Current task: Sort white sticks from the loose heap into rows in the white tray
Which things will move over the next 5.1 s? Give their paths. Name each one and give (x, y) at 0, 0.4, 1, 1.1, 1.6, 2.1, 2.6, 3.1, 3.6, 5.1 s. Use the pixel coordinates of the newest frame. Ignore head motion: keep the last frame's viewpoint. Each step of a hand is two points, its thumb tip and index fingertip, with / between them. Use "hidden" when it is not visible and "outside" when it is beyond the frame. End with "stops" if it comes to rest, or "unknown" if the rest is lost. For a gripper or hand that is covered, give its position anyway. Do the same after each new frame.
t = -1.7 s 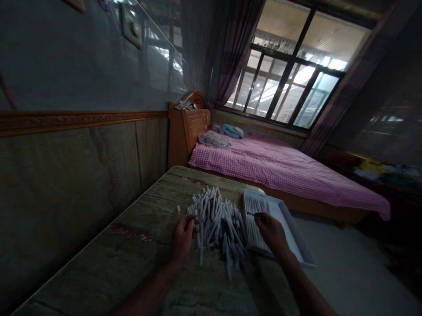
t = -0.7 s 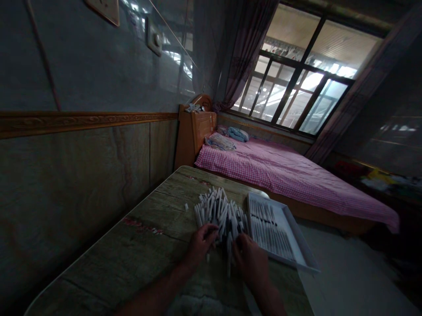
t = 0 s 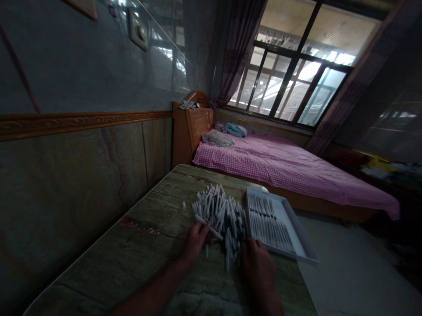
thin pen refill: hidden hidden hidden hidden (229, 238) (230, 239) (231, 240) (233, 225) hidden hidden
right hand: (248, 245)/(245, 246) (248, 251)/(244, 250) (247, 245)/(243, 245) (245, 245)/(241, 243) (239, 248)/(233, 245) (239, 248)/(233, 245) (239, 249)/(233, 245) (243, 249)/(241, 235) (221, 246)/(216, 245) (233, 240)/(231, 238)

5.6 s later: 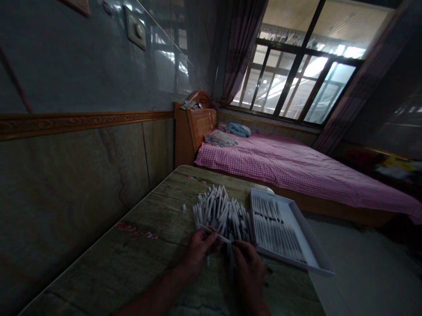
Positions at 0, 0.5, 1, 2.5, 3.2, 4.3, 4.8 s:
left hand: (219, 233)/(214, 232) (217, 233)/(213, 232) (218, 234)/(213, 234) (221, 236)/(216, 236) (221, 237)/(217, 236) (184, 203)/(184, 201) (188, 211)/(186, 207)
right hand: (235, 247)/(233, 245) (235, 246)/(232, 246) (234, 246)/(231, 247) (234, 251)/(230, 259) (234, 252)/(230, 261) (237, 251)/(234, 247) (236, 254)/(232, 248)

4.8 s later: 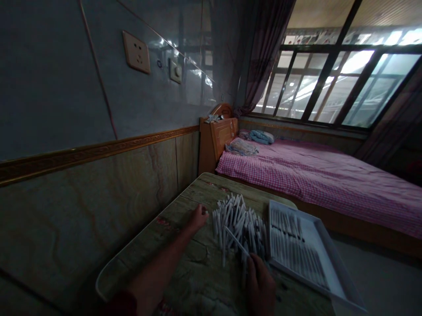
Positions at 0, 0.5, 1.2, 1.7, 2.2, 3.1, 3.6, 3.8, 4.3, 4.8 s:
white pen barrel: (237, 242) (223, 247) (224, 249) (224, 251) (304, 229) hidden hidden hidden hidden hidden
left hand: (208, 215)/(207, 212) (208, 232)/(207, 231) (212, 235)/(209, 234) (215, 236)/(212, 234) (213, 231)/(210, 224) (222, 239)/(220, 236) (220, 240)/(219, 238) (225, 247)/(224, 246) (227, 253)/(228, 254) (233, 270)/(238, 271)
right hand: (249, 261)/(246, 256) (239, 266)/(236, 262) (240, 267)/(237, 264) (240, 267)/(239, 278) (312, 239)/(307, 243) (271, 267)/(264, 262) (267, 268)/(263, 270) (266, 269)/(264, 272) (238, 276)/(235, 280) (243, 279)/(240, 286)

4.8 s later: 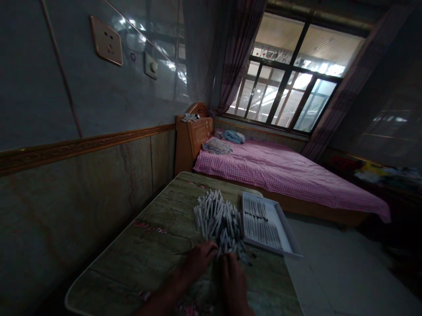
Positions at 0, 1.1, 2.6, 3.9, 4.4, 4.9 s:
white pen barrel: hidden (194, 228) (197, 231) (204, 241) stops
left hand: (216, 252)/(219, 253) (199, 231)/(199, 232) (201, 233)/(198, 230) (214, 245)/(212, 245) (216, 247)/(213, 246) (217, 249)/(215, 249)
right hand: (224, 257)/(221, 264) (222, 263)/(218, 262) (225, 250)/(221, 248) (222, 255)/(219, 253) (222, 255)/(219, 254) (222, 255)/(217, 260)

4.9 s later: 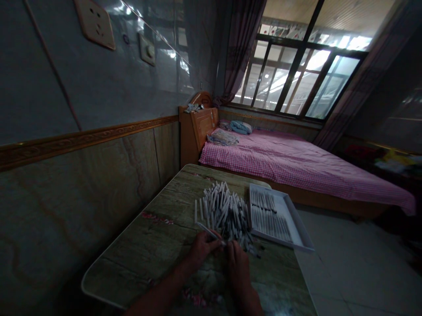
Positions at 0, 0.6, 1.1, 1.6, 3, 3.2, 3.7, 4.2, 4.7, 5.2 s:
white pen barrel: (211, 233) (212, 233) (212, 234) (213, 234) (247, 243) (241, 244) (230, 245) (231, 250) (230, 247) (253, 232)
left hand: (223, 241)/(221, 240) (223, 241)/(221, 240) (224, 242)/(222, 241) (223, 243)/(221, 242) (229, 240)/(230, 240) (221, 229)/(218, 223) (216, 229)/(212, 226) (220, 232)/(216, 229) (221, 231)/(218, 228) (216, 224)/(218, 223)
right hand: (229, 247)/(224, 250) (228, 247)/(224, 248) (228, 247)/(223, 250) (227, 247)/(222, 254) (257, 256)/(254, 267) (252, 259)/(248, 268) (244, 261)/(243, 271) (241, 267)/(239, 276) (242, 264)/(238, 271) (259, 244)/(255, 246)

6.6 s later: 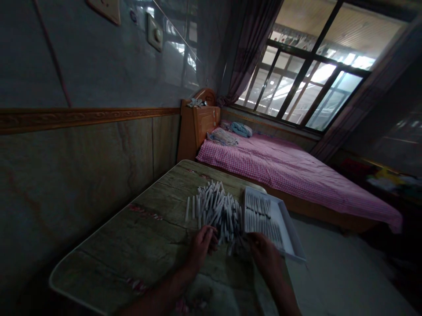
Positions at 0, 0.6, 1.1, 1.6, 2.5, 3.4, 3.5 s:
white pen barrel: (187, 209) (187, 209) (187, 209) (180, 208) (193, 221) (200, 225) (198, 221)
left hand: (214, 228)/(215, 233) (212, 229)/(214, 234) (212, 229)/(214, 233) (184, 214)/(184, 210) (197, 220)/(195, 222) (203, 225)/(201, 225) (197, 220)/(195, 221)
right hand: (251, 237)/(247, 235) (232, 238)/(232, 240) (237, 245)/(234, 251) (241, 248)/(236, 249) (240, 252)/(236, 248) (228, 255)/(225, 252) (227, 252)/(224, 247)

